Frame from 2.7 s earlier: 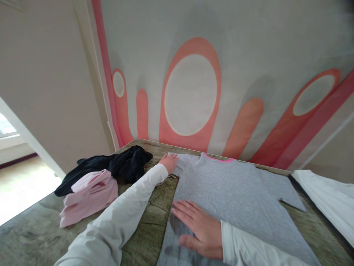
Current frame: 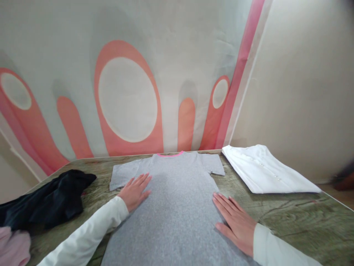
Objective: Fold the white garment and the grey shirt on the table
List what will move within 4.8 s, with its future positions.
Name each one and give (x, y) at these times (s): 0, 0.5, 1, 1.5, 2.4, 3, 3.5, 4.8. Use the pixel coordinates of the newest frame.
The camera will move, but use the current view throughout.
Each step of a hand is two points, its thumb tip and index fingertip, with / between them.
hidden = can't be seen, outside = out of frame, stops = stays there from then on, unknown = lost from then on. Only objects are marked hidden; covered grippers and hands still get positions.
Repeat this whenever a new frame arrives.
grey T-shirt with pink collar: (174, 203) (174, 203) (174, 203) (170, 195) (171, 195) (173, 199) (171, 199) (165, 200)
left hand: (148, 192)/(151, 178) (158, 197)/(161, 178) (201, 170)/(196, 162) (202, 169)/(199, 163) (192, 157)/(192, 158) (190, 154)/(188, 151) (176, 156)/(175, 154) (172, 170)/(167, 153)
right hand: (218, 226)/(212, 200) (226, 193)/(223, 184) (217, 166)/(222, 163) (217, 163)/(221, 159) (202, 180)/(197, 170) (231, 221)/(220, 199) (212, 241)/(194, 216) (198, 253)/(190, 236)

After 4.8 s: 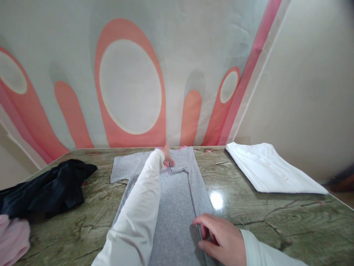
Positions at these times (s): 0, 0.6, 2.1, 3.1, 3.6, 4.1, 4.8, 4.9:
grey T-shirt with pink collar: (170, 194) (172, 193) (179, 192) (179, 192) (179, 192) (179, 192) (186, 189) (186, 189)
left hand: (175, 163)/(170, 147) (196, 164)/(192, 155) (190, 166)/(191, 159) (184, 169)/(188, 161) (183, 171)/(188, 168) (212, 196)/(213, 184) (202, 207)/(204, 193) (200, 210)/(201, 199)
right hand: (203, 248)/(194, 230) (201, 252)/(193, 232) (191, 196)/(188, 179) (212, 182)/(208, 171) (204, 214)/(198, 194) (251, 229)/(249, 229) (255, 242)/(250, 241) (254, 242)/(250, 243)

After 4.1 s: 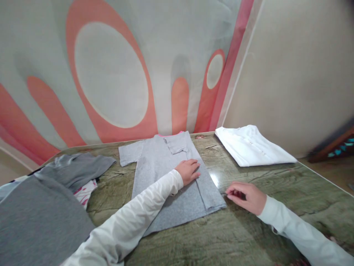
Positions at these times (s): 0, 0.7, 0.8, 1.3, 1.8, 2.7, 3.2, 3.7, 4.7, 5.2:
grey T-shirt with pink collar: (170, 168) (172, 169) (171, 169) (171, 172) (171, 169) (172, 177) (174, 177) (170, 174) (180, 169) (182, 170)
left hand: (200, 175)/(201, 165) (191, 185)/(193, 173) (190, 187)/(191, 178) (186, 181)/(189, 174) (201, 217)/(197, 209) (127, 163)/(118, 155) (130, 155)/(120, 149) (128, 146)/(126, 147) (179, 131)/(177, 133) (154, 141)/(155, 136)
right hand: (230, 195)/(229, 196) (232, 204)/(228, 204) (231, 204)/(229, 205) (232, 205)/(231, 208) (233, 205)/(232, 207) (215, 205)/(215, 207) (125, 237)/(115, 234) (134, 233)/(134, 227) (168, 211)/(175, 207) unknown

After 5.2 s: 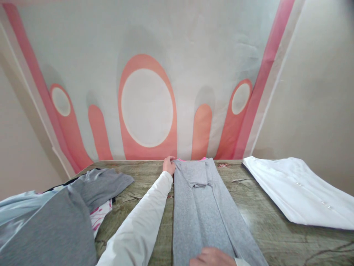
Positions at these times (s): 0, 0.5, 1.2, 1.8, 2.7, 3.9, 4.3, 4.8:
left hand: (175, 163)/(176, 158) (174, 162)/(174, 160) (174, 161)/(173, 161) (175, 159)/(172, 156) (185, 167)/(188, 162) (202, 192)/(203, 180) (190, 177)/(191, 170) (177, 174)/(178, 167)

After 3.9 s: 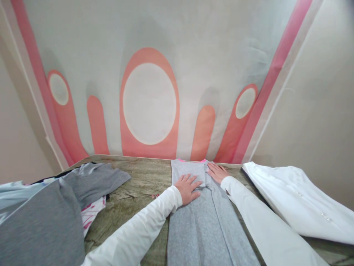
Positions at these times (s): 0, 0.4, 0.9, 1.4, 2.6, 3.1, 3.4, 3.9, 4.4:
grey T-shirt with pink collar: (200, 203) (200, 203) (200, 203) (200, 203) (207, 211) (210, 228) (202, 232) (205, 233) (199, 227)
left hand: (201, 195)/(203, 182) (189, 178)/(190, 171) (176, 174)/(176, 167) (177, 180)/(175, 172) outside (136, 231)/(143, 229) (125, 226)/(135, 220) (124, 231)/(134, 223) (119, 221)/(127, 216)
right hand: (209, 169)/(209, 163) (212, 171)/(213, 164) (201, 205)/(197, 188) (199, 249)/(189, 224) (220, 210)/(216, 195) (216, 257)/(238, 262) unknown

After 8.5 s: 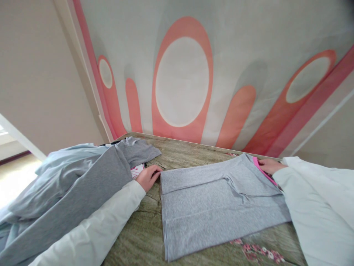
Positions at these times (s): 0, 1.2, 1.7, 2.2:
grey T-shirt with pink collar: (221, 199) (224, 196) (227, 199) (230, 202)
left hand: (160, 173)/(162, 174) (161, 179)/(169, 179) (164, 194)/(161, 198) (171, 202)/(163, 202)
right hand: (255, 167)/(253, 168) (273, 179)/(278, 183) unknown

